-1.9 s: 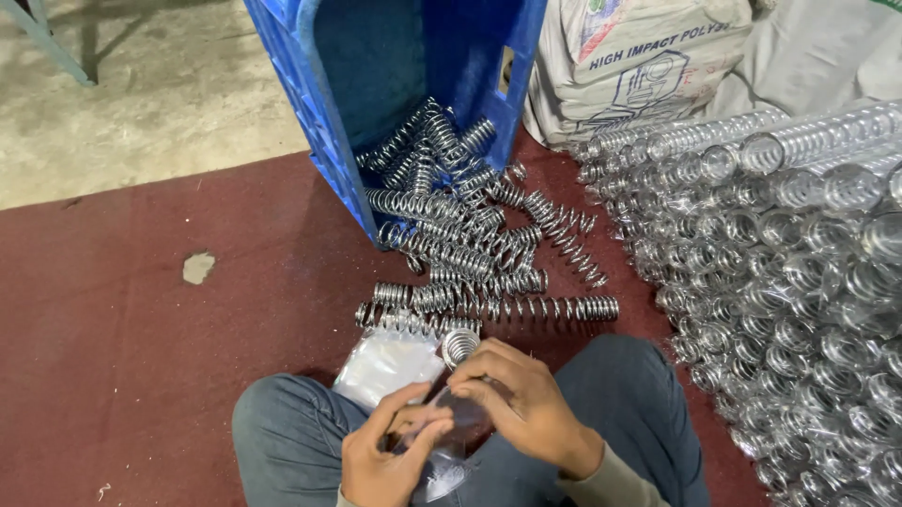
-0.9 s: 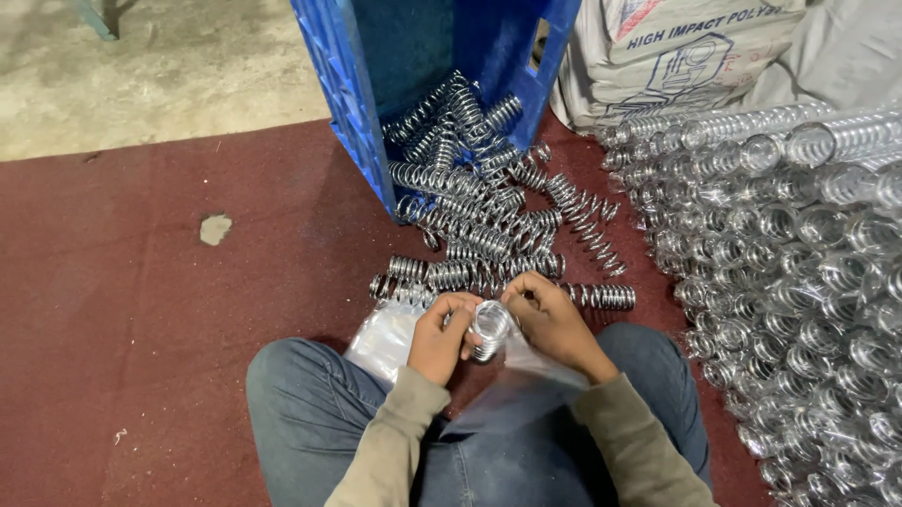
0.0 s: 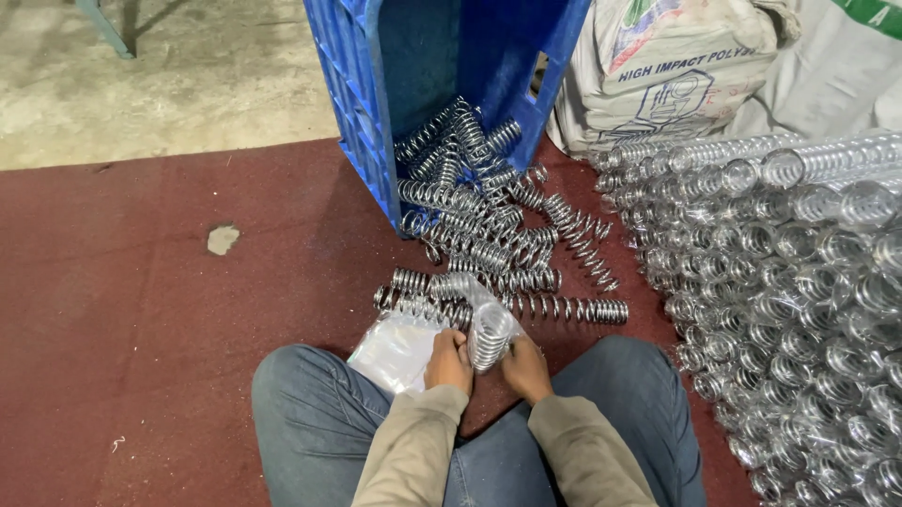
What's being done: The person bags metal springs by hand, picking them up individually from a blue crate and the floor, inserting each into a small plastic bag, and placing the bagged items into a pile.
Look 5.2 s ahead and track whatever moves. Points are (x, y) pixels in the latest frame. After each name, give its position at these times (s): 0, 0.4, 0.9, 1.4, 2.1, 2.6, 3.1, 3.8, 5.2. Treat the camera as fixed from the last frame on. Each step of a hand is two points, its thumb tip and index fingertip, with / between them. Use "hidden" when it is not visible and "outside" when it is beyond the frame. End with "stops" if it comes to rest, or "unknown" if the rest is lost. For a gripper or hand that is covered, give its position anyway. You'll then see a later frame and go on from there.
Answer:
metal coil spring: (489, 339) (509, 323) (489, 407) (480, 408) (569, 207) (754, 181) hidden hidden hidden
clear plastic bag: (486, 324) (513, 313) (497, 404) (486, 394) (583, 206) (768, 180) hidden hidden hidden
metal coil spring: (458, 242) (458, 242) (458, 242) (458, 242) (458, 242) (458, 242) (462, 281) (479, 389) (478, 389)
clear plastic bag: hidden hidden hidden hidden hidden hidden hidden (397, 367) outside
left hand: (459, 346)/(461, 343) (488, 370)/(490, 348) (514, 420)/(491, 366) (543, 405)/(546, 391) (311, 386)/(289, 369) (294, 399)/(283, 385) (354, 365)/(337, 353) (342, 347)/(343, 343) (489, 446)/(493, 432)
right hand: (508, 351)/(504, 336) (491, 392)/(493, 359) (512, 384)/(503, 363) (519, 424)/(515, 405) (672, 236)/(629, 194) (721, 179)/(739, 174) (451, 297)/(463, 264) (450, 407)/(452, 378) (504, 437)/(505, 427)

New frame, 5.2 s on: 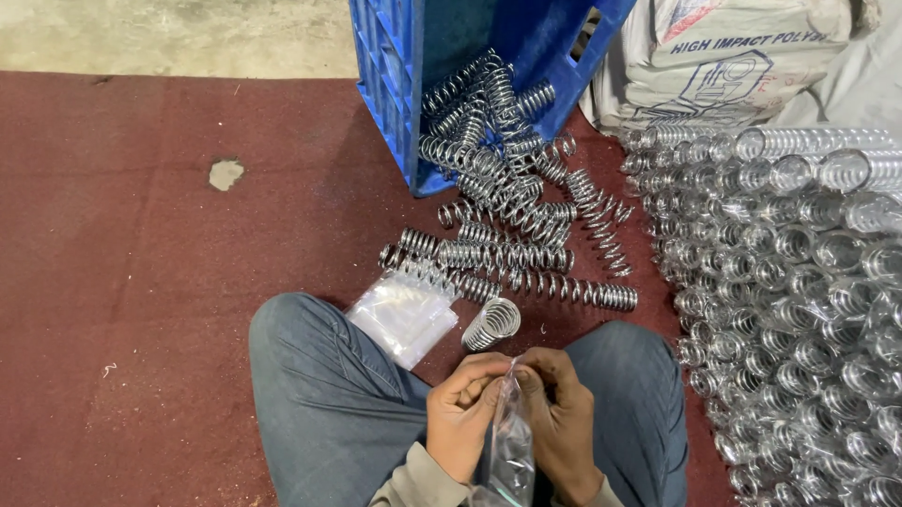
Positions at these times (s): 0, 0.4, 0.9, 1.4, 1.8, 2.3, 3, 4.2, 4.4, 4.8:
metal coil spring: (492, 324) (492, 324) (492, 324) (499, 325) (507, 320) (542, 323) (537, 370) (878, 156) hidden hidden
clear plastic bag: (509, 437) (474, 441) (529, 373) (497, 362) (498, 335) (540, 317) (530, 369) (877, 158) hidden hidden
left hand: (506, 380)/(511, 367) (456, 345)/(470, 396) (487, 306)/(494, 315) (469, 318)/(469, 333) (480, 331)/(479, 316) (529, 363)/(516, 350) (536, 369)/(554, 366) (416, 305)/(401, 290) (416, 320)/(397, 298) (404, 317)/(382, 297)
right hand: (522, 373)/(523, 364) (506, 378)/(507, 391) (526, 305)/(523, 315) (506, 323)/(504, 320) (503, 323)/(507, 327) (499, 392)/(536, 340) (530, 393)/(532, 378) (805, 164)/(827, 156) (591, 248)/(585, 224) (495, 290)/(508, 261)

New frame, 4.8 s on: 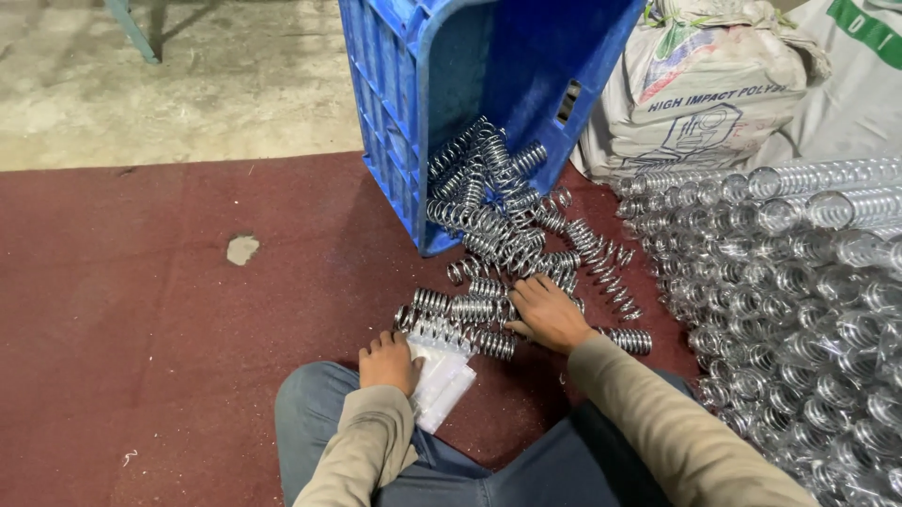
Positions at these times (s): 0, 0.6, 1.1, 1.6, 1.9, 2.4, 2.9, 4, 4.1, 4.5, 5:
metal coil spring: (513, 307) (536, 351) (551, 361) (551, 361) (551, 361) (551, 361) (551, 361) (578, 344) (575, 383) (575, 377) (592, 383)
clear plastic bag: hidden (428, 363) (451, 365) (526, 480) (545, 481) (529, 456) (534, 399) (566, 334) (558, 382) (556, 385) (568, 393)
left hand: (420, 360)/(397, 342) (385, 331)/(378, 325) (455, 362)/(430, 351) (527, 429)/(532, 425) (542, 432)/(550, 451) (509, 396)/(515, 410) (523, 331)/(530, 342) (546, 391)/(538, 357) (568, 396)/(556, 378) (562, 395)/(557, 365) (596, 399)/(582, 363)
right hand: (507, 326)/(516, 297) (519, 365)/(507, 357) (481, 379)/(483, 296) (538, 419)/(531, 422) (561, 422)/(561, 431) (559, 416)/(559, 427) (558, 327)/(551, 341) (523, 417)/(546, 374) (532, 431)/(579, 383) (566, 364)/(558, 355) (586, 361)/(581, 359)

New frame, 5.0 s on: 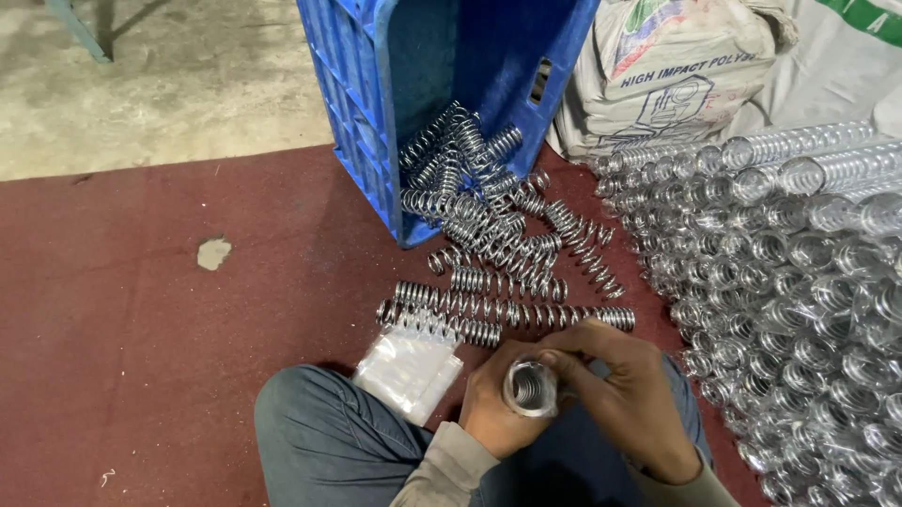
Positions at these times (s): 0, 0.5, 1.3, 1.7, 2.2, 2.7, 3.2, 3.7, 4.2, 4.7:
metal coil spring: (528, 387) (502, 408) (864, 132) hidden hidden hidden hidden hidden hidden hidden
clear plastic bag: (528, 387) (495, 406) (860, 134) hidden hidden hidden hidden hidden hidden hidden
metal coil spring: (440, 324) (440, 324) (456, 329) (465, 335) (515, 350) (512, 354) (512, 354) (512, 354) (512, 354) (497, 353)
clear plastic bag: hidden hidden hidden hidden (422, 344) (427, 349) (504, 462) (497, 483) (506, 370) (490, 348)
left hand: (560, 390)/(544, 354) (552, 404)/(551, 396) (416, 316)/(390, 311) (426, 315)/(416, 326) (385, 333)/(390, 330) (465, 326)/(444, 334) (434, 458)/outside (469, 403)/(499, 451) (477, 332)/(486, 338) (461, 361)/(465, 371)
right hand: (543, 354)/(539, 352) (546, 399)/(515, 354) (797, 141)/(813, 128) (593, 321)/(578, 277) (478, 363)/(487, 341) (475, 384)/(510, 292) (550, 384)/(543, 404) (517, 409)/(519, 428) (519, 330)/(514, 341) (486, 353)/(488, 350)

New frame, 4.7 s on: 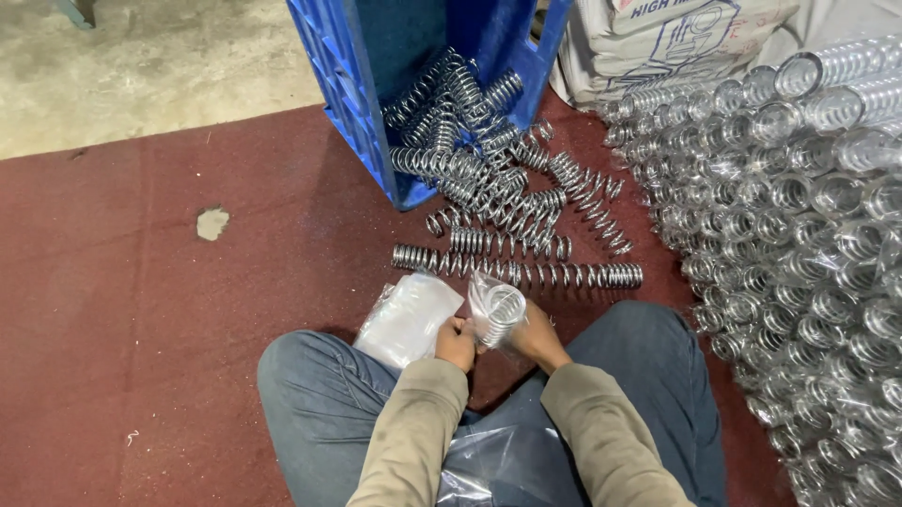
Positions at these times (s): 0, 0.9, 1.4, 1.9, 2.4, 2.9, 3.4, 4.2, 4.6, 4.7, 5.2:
metal coil spring: (499, 313) (460, 327) (489, 365) (498, 356) (794, 83) (901, 90) hidden hidden hidden hidden hidden
clear plastic bag: (496, 307) (460, 318) (500, 360) (494, 347) (785, 79) outside hidden hidden hidden hidden hidden
metal coil spring: (579, 276) (579, 276) (579, 276) (579, 276) (579, 276) (579, 276) (577, 290) (494, 340) (508, 316) (500, 325) (492, 318)
clear plastic bag: (505, 468) (505, 468) (505, 468) (505, 468) (505, 468) (578, 499) (513, 452) (421, 413) (421, 409) (425, 416) (427, 443)
left hand: (468, 321)/(472, 330) (492, 342)/(451, 337) (527, 371)/(494, 315) (542, 345)/(539, 332) (377, 328)/(358, 310) (571, 468)/(567, 457) (519, 418)/(506, 409) (412, 374)/(411, 365) (420, 358)/(420, 350) (425, 350)/(417, 335) (446, 356)/(437, 341)
right hand: (490, 312)/(492, 310) (481, 399)/(493, 325) (499, 340)/(491, 332) (537, 338)/(512, 296) (893, 146)/(855, 77) (805, 159)/(805, 107) (566, 306)/(559, 274) (482, 347)/(487, 340) (474, 337)/(481, 315) (472, 348)/(475, 332) (472, 355)/(468, 300)

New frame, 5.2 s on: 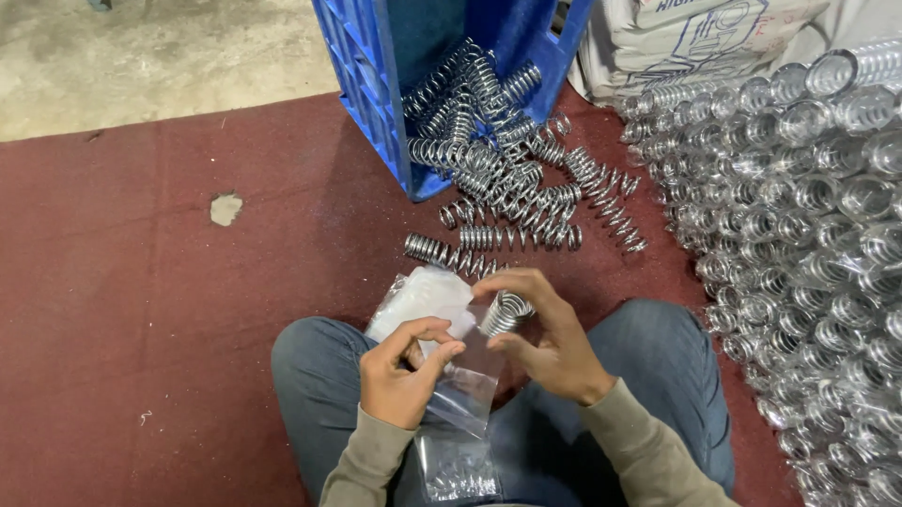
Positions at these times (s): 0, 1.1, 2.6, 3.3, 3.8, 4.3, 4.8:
metal coil spring: (505, 313) (505, 313) (559, 329) (575, 372) (533, 357) (579, 301) outside
clear plastic bag: (454, 415) (516, 328) (574, 323) hidden (542, 385) (616, 313) outside
left hand: (457, 344)/(448, 330) (482, 281)/(487, 291) (573, 377)/(544, 307) (577, 384)/(564, 320) (575, 339)/(567, 333) (478, 337)/(447, 300) (364, 330)/(347, 322)
right hand: (486, 342)/(482, 289) (522, 279)/(518, 285) (571, 343)/(567, 316) (570, 339)/(554, 325) (556, 357)/(557, 329) (638, 289)/(607, 278) outside

